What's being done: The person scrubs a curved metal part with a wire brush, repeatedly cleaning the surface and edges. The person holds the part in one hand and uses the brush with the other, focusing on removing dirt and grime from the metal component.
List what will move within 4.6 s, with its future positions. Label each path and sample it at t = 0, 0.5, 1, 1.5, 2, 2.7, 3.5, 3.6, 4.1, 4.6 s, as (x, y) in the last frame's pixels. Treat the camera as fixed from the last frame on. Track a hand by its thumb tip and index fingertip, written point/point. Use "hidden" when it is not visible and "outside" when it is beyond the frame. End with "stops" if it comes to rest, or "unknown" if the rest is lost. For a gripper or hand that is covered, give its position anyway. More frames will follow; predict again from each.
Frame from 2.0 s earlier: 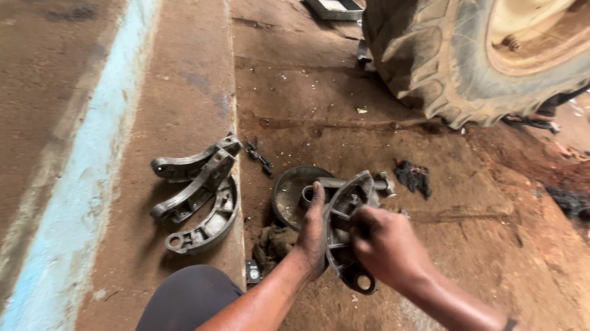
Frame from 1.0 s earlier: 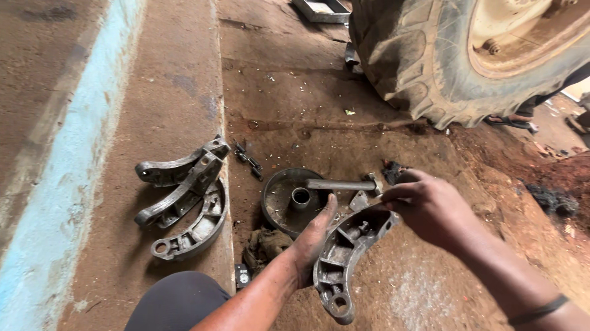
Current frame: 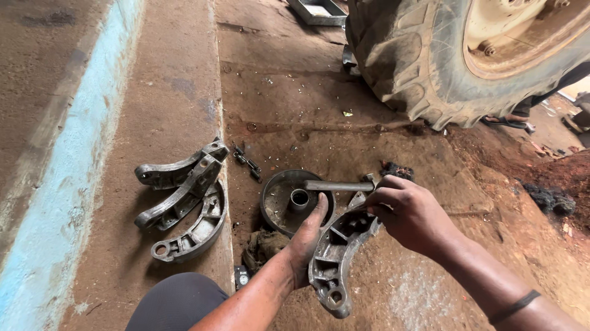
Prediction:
curved metal brake shoe: (337, 250) (336, 257) (335, 253) (340, 261) (342, 254) (336, 241) (318, 224) (315, 222) (305, 217) (300, 215)
flat metal scraper blade: (361, 206) hidden hidden hidden hidden hidden (323, 222) (322, 225) (329, 229) (319, 234)
left hand: (321, 192)/(364, 217) (324, 193)/(367, 228) (326, 188)/(371, 222) (332, 196)/(375, 239) (342, 200)/(370, 227) (334, 204)/(353, 218) (290, 189)/(320, 194) (286, 190)/(314, 193) (280, 201)/(296, 206) (271, 206)/(289, 202)
right hand: (371, 208)/(368, 205) (357, 219)/(359, 217) (365, 210)/(366, 207) (365, 217)/(363, 215) (385, 207)/(375, 205) (370, 208)/(362, 205) (342, 237)/(325, 221) (342, 245)/(323, 229) (333, 233)/(332, 227) (329, 247)/(324, 230)

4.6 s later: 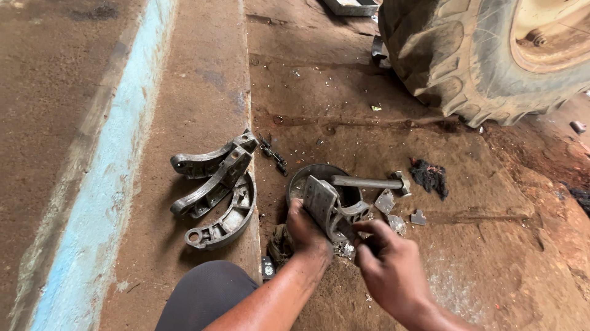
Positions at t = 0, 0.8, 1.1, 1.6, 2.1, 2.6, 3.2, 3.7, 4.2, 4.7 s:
curved metal brake shoe: (330, 211) (330, 214) (328, 215) (332, 215) (332, 216) (339, 212) (339, 212) (346, 230) (345, 230) (350, 238)
flat metal scraper blade: (350, 232) (349, 223) (342, 219) (340, 230) (335, 233) hidden hidden (358, 217) (358, 223) (360, 225)
left hand: (301, 201)/(319, 198) (307, 205)/(327, 200) (307, 202)/(324, 197) (312, 199)/(326, 199) (306, 199)/(325, 198) (305, 194)/(329, 205) (312, 193)/(328, 199) (320, 182)/(352, 193) (325, 186)/(349, 194) (332, 188)/(353, 204)
right hand: (361, 245)/(355, 227) (359, 240)/(345, 222) (357, 237)/(341, 222) (349, 250)/(339, 233) (352, 255)/(334, 235) (342, 270)/(326, 222) (358, 261)/(332, 233) (376, 225)/(359, 210) (378, 234)/(360, 219) (386, 227)/(370, 220)

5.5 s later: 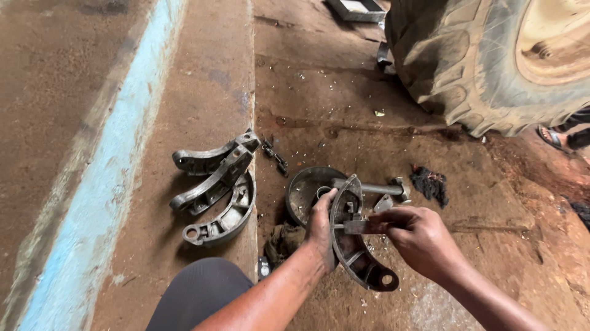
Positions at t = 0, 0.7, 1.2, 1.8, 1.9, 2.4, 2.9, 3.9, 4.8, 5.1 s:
curved metal brake shoe: (350, 239) (349, 231) (347, 229) (347, 229) (346, 228) (351, 233) (370, 230) (357, 242) (351, 239) (346, 237)
flat metal scraper blade: (363, 227) (376, 240) (365, 251) (367, 249) (370, 245) (367, 252) (390, 227) (384, 240) (359, 227) (363, 227)
left hand: (335, 186)/(357, 201) (334, 183)/(355, 199) (334, 182)/(354, 197) (334, 183)/(354, 194) (332, 181)/(353, 195) (337, 186)/(357, 193) (365, 201)/(373, 204) (343, 191)/(375, 209) (331, 191)/(369, 210) (315, 198)/(347, 210)
right hand: (384, 222)/(363, 216) (397, 230)/(388, 233) (390, 246)/(374, 246) (378, 243)/(370, 238) (378, 232)/(373, 235) (381, 248)/(364, 242) (398, 226)/(391, 224) (382, 247)/(370, 239) (370, 240)/(370, 244) (366, 238)/(368, 247)

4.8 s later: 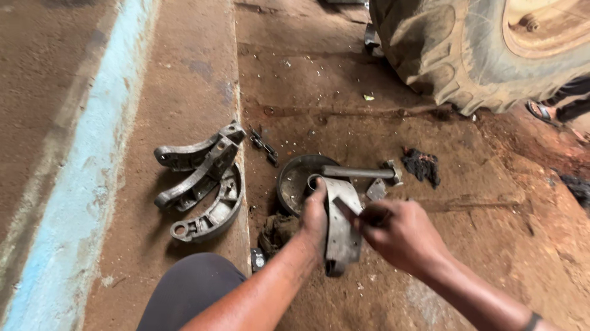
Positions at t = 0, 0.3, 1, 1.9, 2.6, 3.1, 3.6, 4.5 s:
curved metal brake shoe: (342, 224) (337, 223) (326, 217) (352, 228) (355, 226) (358, 217) (366, 215) (369, 216)
flat metal scraper blade: (348, 212) (353, 212) (341, 223) (351, 202) (366, 198) (368, 183) (373, 183) (380, 188)
left hand: (320, 177)/(359, 194) (304, 185)/(338, 196) (287, 190)/(323, 194) (330, 175)/(339, 169) (334, 174)/(375, 194) (343, 187)/(368, 192) (349, 191)/(359, 207) (352, 198)/(358, 215)
right hand: (360, 224)/(360, 228) (356, 223)/(358, 231) (342, 240)/(345, 241) (360, 221)/(352, 203) (377, 216)/(366, 186) (379, 197)/(371, 174) (389, 190)/(379, 177) (390, 189)/(374, 175)

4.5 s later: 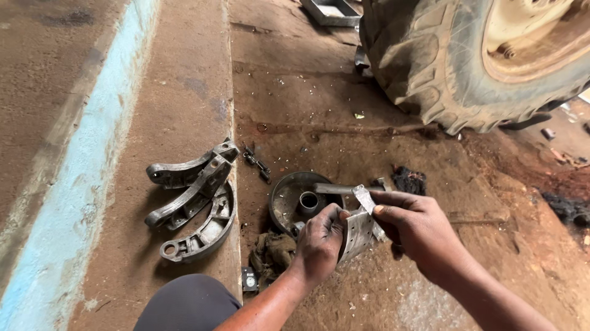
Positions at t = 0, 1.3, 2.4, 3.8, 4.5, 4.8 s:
curved metal brake shoe: (358, 234) (346, 233) (350, 235) (314, 215) (323, 224) (322, 223)
flat metal scraper blade: (368, 206) (345, 203) (357, 202) (347, 208) (360, 206) (357, 202)
left hand: (341, 215)/(347, 233) (338, 214)/(352, 205) (334, 202)/(350, 208) (303, 203)/(332, 208) (322, 211)/(350, 222) (320, 211)/(350, 223)
right hand: (377, 207)/(362, 193) (354, 217)/(346, 192) (360, 213)/(364, 195) (373, 227)/(354, 202) (364, 222)/(350, 203) (382, 232)/(360, 199)

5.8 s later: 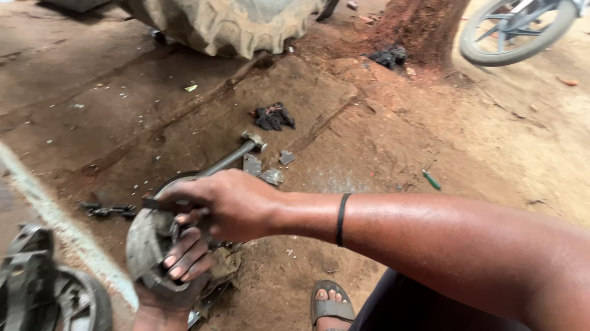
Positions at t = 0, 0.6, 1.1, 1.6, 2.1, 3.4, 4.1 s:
curved metal brake shoe: (149, 246) (157, 247) (163, 253) (170, 230) (190, 230) (194, 237) (199, 249)
flat metal scraper blade: (164, 203) (173, 193) (164, 204) (172, 246) (175, 229) (192, 203) (198, 202)
left hand: (152, 232)/(183, 222) (155, 237)/(189, 225) (158, 227)/(199, 225) (165, 229)/(195, 228) (176, 222)/(203, 212) (169, 228)/(205, 220) (165, 215)/(201, 220)
right hand: (210, 218)/(160, 197) (207, 209)/(177, 185) (201, 214)/(160, 197) (208, 227)/(173, 234) (203, 217)/(175, 215) (199, 209)/(192, 208) (196, 231)/(195, 226)

